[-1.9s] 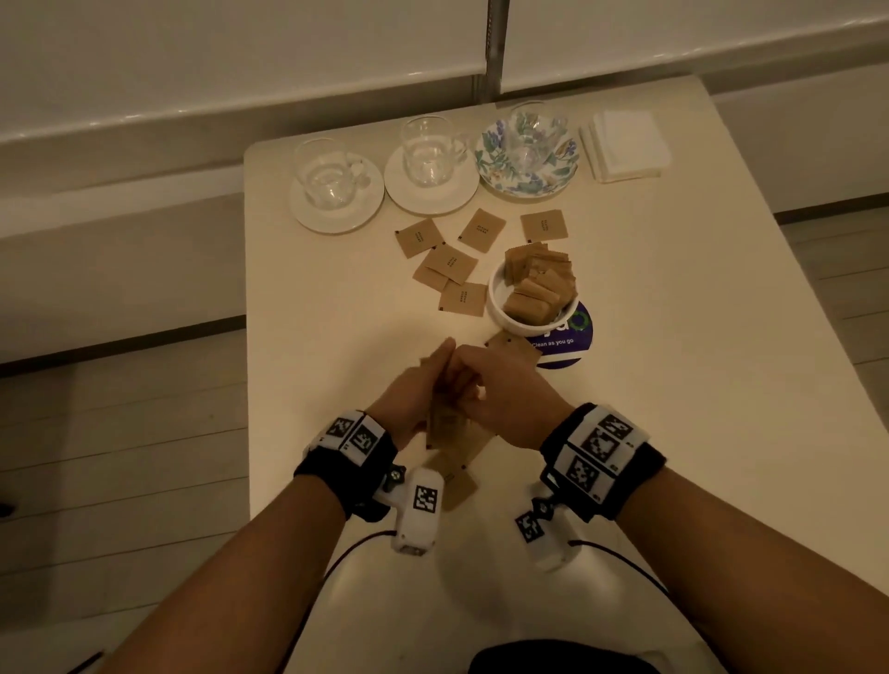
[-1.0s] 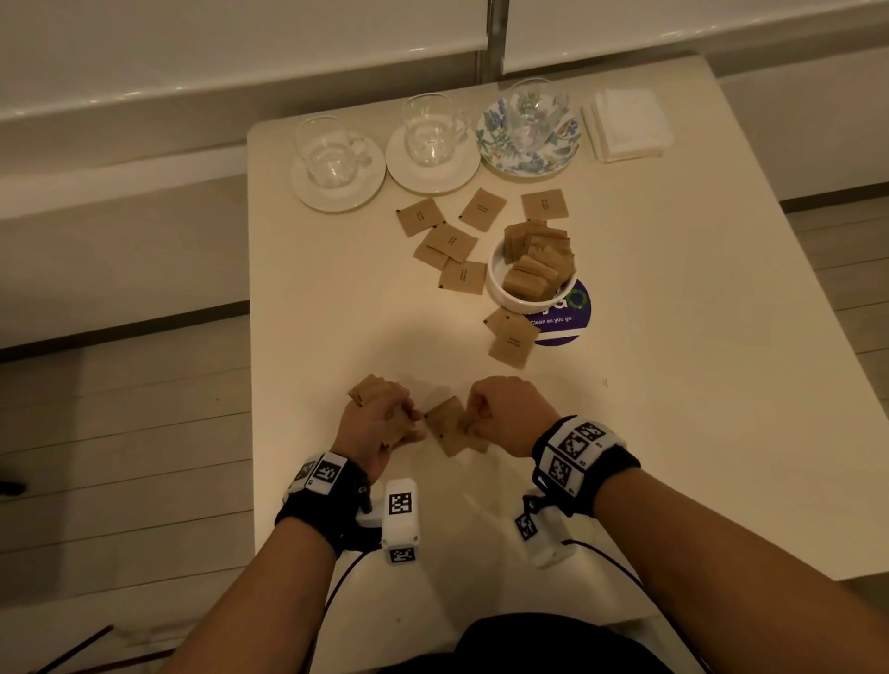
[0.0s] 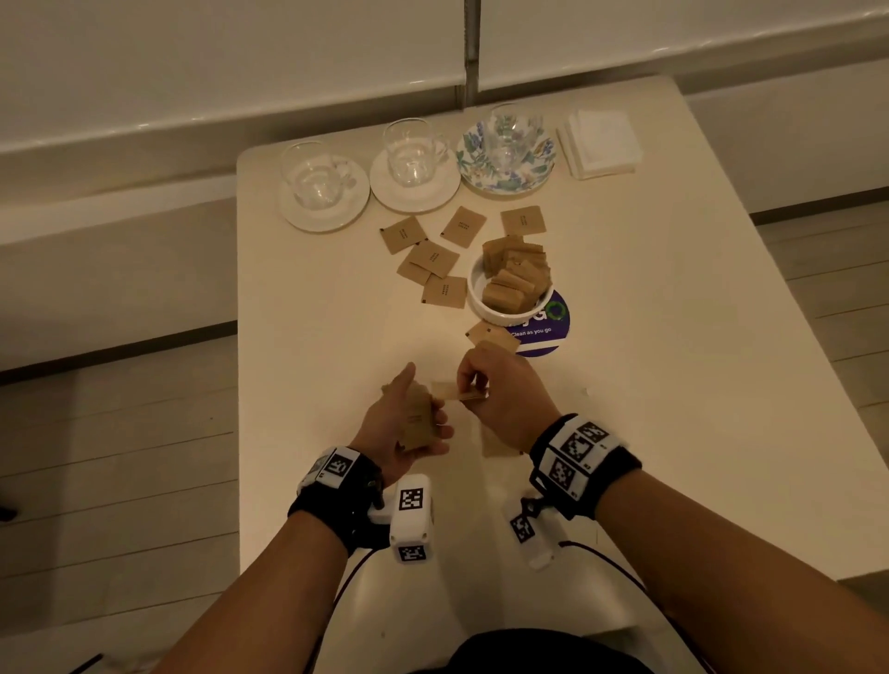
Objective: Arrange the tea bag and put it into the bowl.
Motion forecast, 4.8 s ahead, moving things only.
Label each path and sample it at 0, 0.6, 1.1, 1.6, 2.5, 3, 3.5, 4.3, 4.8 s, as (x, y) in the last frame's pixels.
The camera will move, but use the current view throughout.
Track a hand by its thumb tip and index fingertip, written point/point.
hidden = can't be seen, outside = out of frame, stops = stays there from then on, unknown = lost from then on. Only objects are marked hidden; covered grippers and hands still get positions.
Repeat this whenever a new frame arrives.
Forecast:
bunch of brown tea bags: (415, 416) (433, 379) (467, 401) (477, 409) (428, 387) (434, 374) (444, 380) (418, 358) (421, 372)
brown tea bag: (491, 360) (491, 360) (491, 360) (491, 360) (491, 360) (491, 360) (491, 360) (490, 367) (444, 334)
brown tea bag: (497, 442) (497, 442) hidden hidden (494, 431) (509, 381) hidden hidden hidden
brown tea bag: (451, 393) (447, 366) hidden hidden hidden hidden hidden hidden hidden
left hand: (415, 365)/(442, 400) (438, 361)/(445, 357) (451, 340)/(517, 366) (470, 353)/(505, 369) (454, 364)/(445, 378) (458, 347)/(457, 359) (468, 354)/(473, 363) (410, 315)/(438, 336) (410, 322)/(447, 353)
right hand: (460, 398)/(460, 392) (507, 372)/(521, 370) (451, 447)/(461, 396) (463, 450)/(461, 374) (488, 444)/(499, 412) (501, 392)/(496, 356) (492, 361)/(496, 338) (478, 367)/(500, 347) (448, 343)/(453, 343)

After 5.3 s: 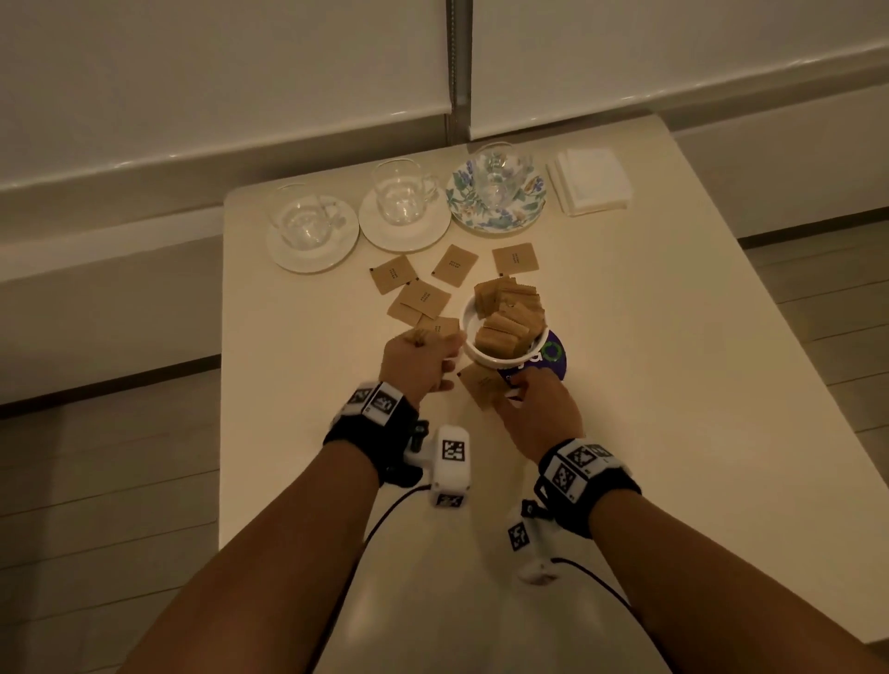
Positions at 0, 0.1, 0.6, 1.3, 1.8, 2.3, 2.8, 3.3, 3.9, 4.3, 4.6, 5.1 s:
bunch of brown tea bags: (424, 342) (432, 331) (445, 316) (409, 380) (440, 391) (423, 381) (329, 332) (343, 327) (371, 354) (387, 357) (399, 366) (374, 371)
brown tea bag: (425, 297) (425, 297) (425, 297) (425, 297) (425, 297) (425, 297) (411, 293) (389, 364) (408, 346) (421, 360) (406, 350) hidden
brown tea bag: (403, 311) (403, 311) (403, 311) (403, 311) (403, 311) (403, 311) (395, 307) (400, 347) (407, 404) (407, 404) (407, 404) (383, 410)
brown tea bag: (482, 384) (483, 384) (473, 385) (454, 387) (454, 393) hidden hidden hidden hidden hidden hidden hidden
left hand: (463, 338)/(452, 348) (477, 326)/(464, 337) (475, 332)/(467, 336) (402, 325)/(431, 364) (450, 350)/(463, 363) (430, 337)/(455, 347) (357, 319)/(346, 318) (366, 302)/(359, 312) (375, 304)/(391, 340) (381, 300)/(412, 348) (393, 313)/(427, 355) (373, 316)/(415, 339)
right hand: (493, 393)/(508, 386) (482, 388)/(508, 379) (487, 388)/(494, 392) (463, 390)/(465, 384) (464, 370)/(452, 366) (421, 355)/(413, 346) (412, 347)/(403, 287) (405, 365)/(395, 345) (415, 350)/(414, 329) (431, 357)/(427, 347) (423, 364)/(409, 346) (362, 407)/(371, 347)

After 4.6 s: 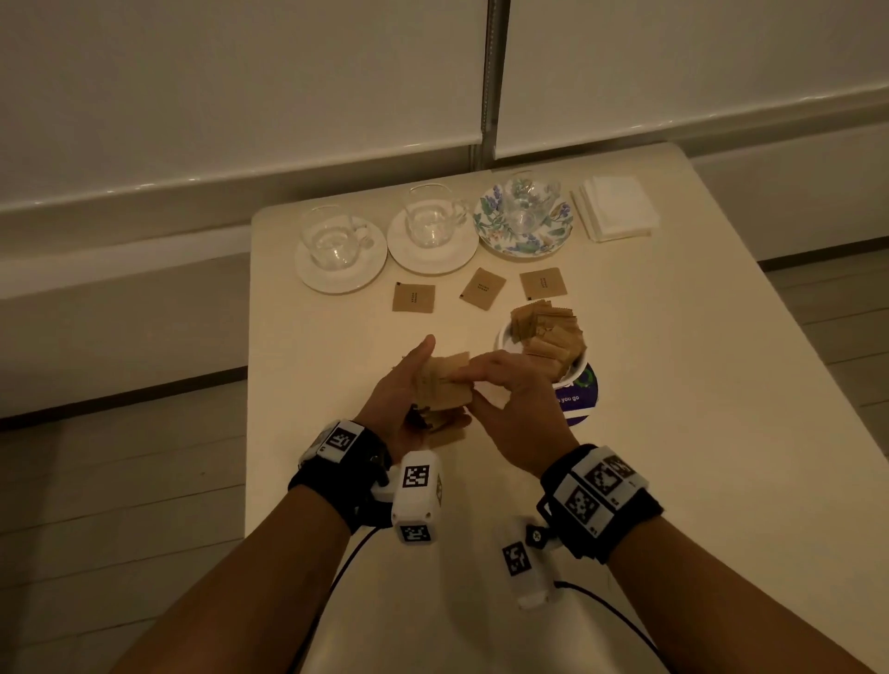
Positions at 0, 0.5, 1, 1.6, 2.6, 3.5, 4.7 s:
bunch of brown tea bags: (439, 391) (414, 396) (369, 389) (353, 403) (375, 404) (396, 401) (370, 368)
brown tea bag: (414, 297) (414, 297) (414, 297) (414, 297) (414, 297) (414, 297) (412, 381)
brown tea bag: (483, 289) (483, 289) (483, 289) (483, 289) (483, 289) (483, 289) (424, 349)
brown tea bag: (446, 434) (420, 437) (394, 440) (404, 389) hidden hidden hidden
brown tea bag: hidden hidden (426, 412) (427, 440) (427, 433) hidden hidden
left hand: (434, 338)/(467, 381) (414, 340)/(454, 364) (387, 365)/(388, 372) (354, 355)/(378, 386) (390, 375)/(392, 385) (407, 350)/(433, 369) (379, 334)/(383, 349)
right hand: (464, 389)/(450, 372) (403, 433)/(412, 371) (410, 423)/(426, 387) (408, 399)/(418, 396) (423, 455)/(445, 400) (397, 435)/(416, 416) (409, 380)/(406, 370)

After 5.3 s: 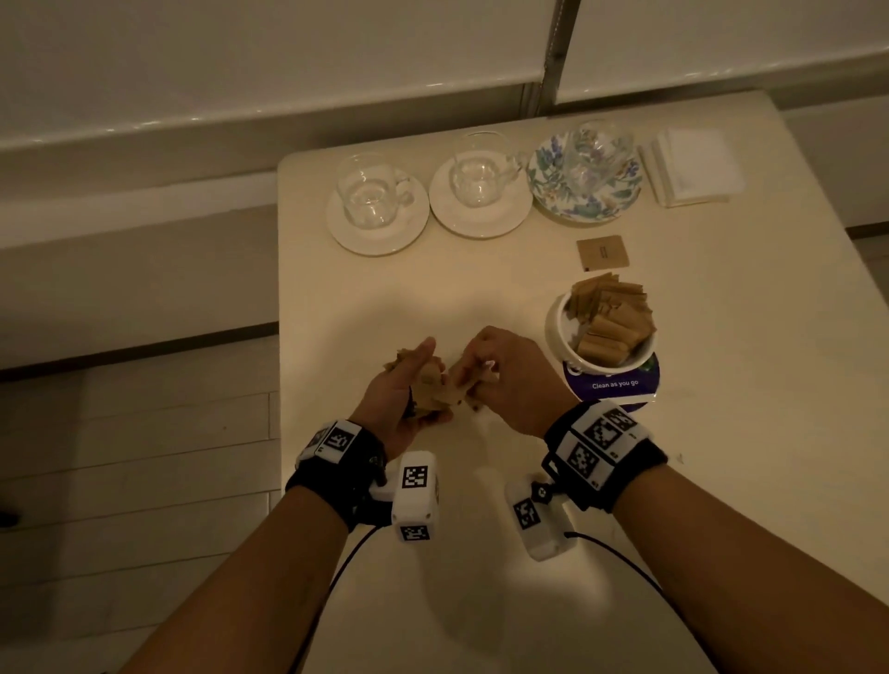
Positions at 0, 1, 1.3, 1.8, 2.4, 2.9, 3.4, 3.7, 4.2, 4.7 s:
bunch of brown tea bags: (426, 388) (428, 381) (428, 383) (498, 327) (521, 275) (554, 274) (577, 293) (583, 343) (589, 388) (617, 357)
brown tea bag: (475, 399) (469, 381) (479, 389) (511, 304) hidden hidden hidden hidden hidden hidden
brown tea bag: (603, 253) (603, 253) (603, 253) (603, 253) (605, 252) (645, 256) (592, 249) hidden hidden hidden
left hand: (432, 342)/(445, 364) (455, 382)/(447, 359) (446, 369)/(442, 357) (524, 317)/(530, 319) (541, 265)/(540, 256) (562, 224)/(572, 254) (572, 250)/(595, 268) (632, 291)/(621, 300) (655, 414)/(620, 377) (673, 395)/(641, 367)
right hand: (471, 390)/(461, 387) (465, 389)/(492, 373) (489, 396)/(494, 394) (513, 336)/(532, 324) (611, 270)/(606, 252) (636, 259)/(651, 254) (588, 335)/(592, 294) (576, 382)/(580, 310) (576, 441)/(566, 376) (607, 405)/(586, 353)

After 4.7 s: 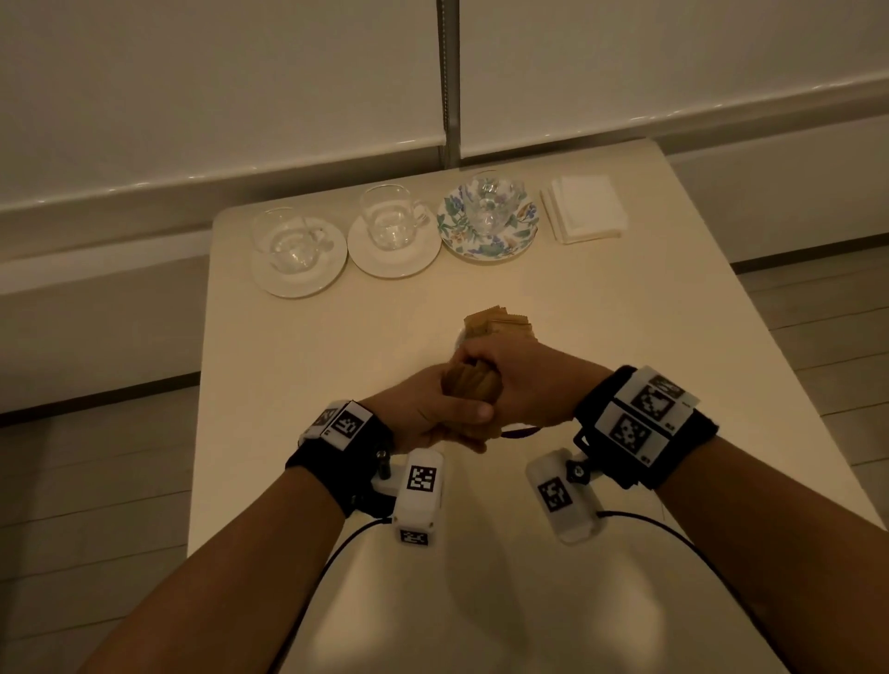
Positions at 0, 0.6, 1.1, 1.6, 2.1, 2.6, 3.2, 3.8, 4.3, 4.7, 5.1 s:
white bowl of tea bags: (497, 331) (497, 331) (497, 331) (497, 331) (497, 331) (497, 331) (497, 331) (497, 331) (497, 331) (498, 353) (488, 352)
bunch of brown tea bags: (472, 384) (473, 333) (464, 342) (473, 337) (474, 331) (481, 334) (484, 331) (493, 328) (489, 328) (491, 331) (482, 328)
left hand: (498, 415)/(505, 392) (476, 364)/(462, 316) (481, 366)/(466, 348) (487, 359)/(479, 329) (473, 354)/(472, 317) (470, 354)/(470, 311) (483, 349)/(474, 310) (491, 332)/(484, 300) (489, 332)/(473, 308) (511, 383)/(468, 302) (493, 336)/(448, 301)
right hand: (467, 429)/(449, 381) (459, 335)/(476, 311) (455, 332)/(476, 335) (467, 328)/(490, 319) (475, 349)/(479, 318) (480, 340)/(475, 311) (507, 318)/(502, 294) (508, 342)/(518, 317) (505, 328)/(507, 296) (487, 405)/(515, 303) (479, 405)/(516, 295)

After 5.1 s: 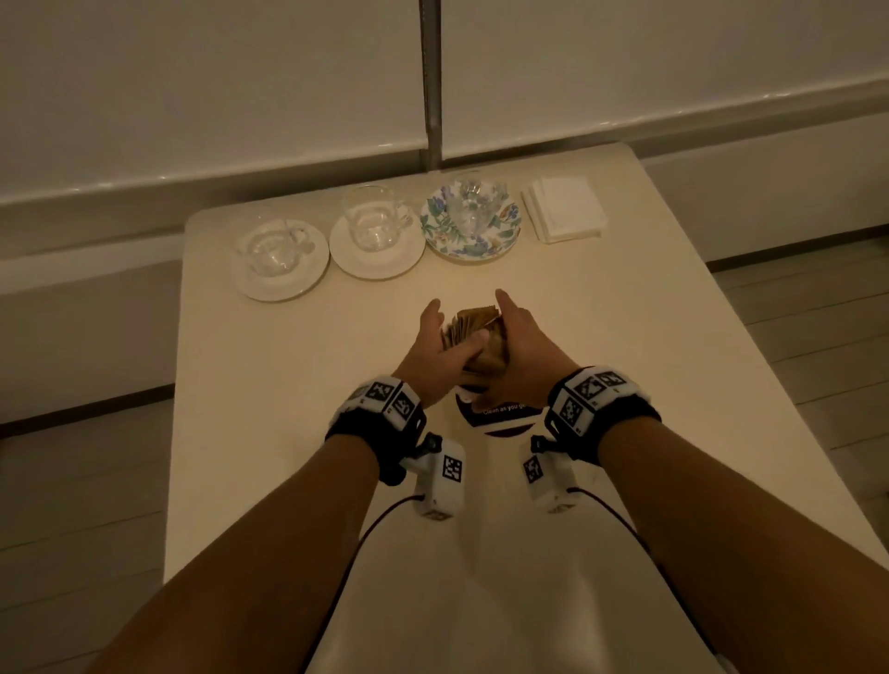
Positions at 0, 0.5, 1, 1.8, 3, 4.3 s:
white bowl of tea bags: (478, 350) (490, 358) (536, 295) (644, 186) (641, 180) (639, 177)
bunch of brown tea bags: (471, 327) (479, 332) (527, 275) (637, 167) (638, 159) (632, 158)
left hand: (483, 334)/(435, 301) (444, 314)/(459, 324) (484, 248)/(505, 259) (566, 306)/(566, 264) (573, 239)/(548, 216) (541, 253)/(519, 221)
right hand: (470, 404)/(503, 293) (488, 407)/(505, 326) (531, 341)/(555, 261) (617, 210)/(675, 176) (597, 213)/(597, 235) (611, 202)/(664, 177)

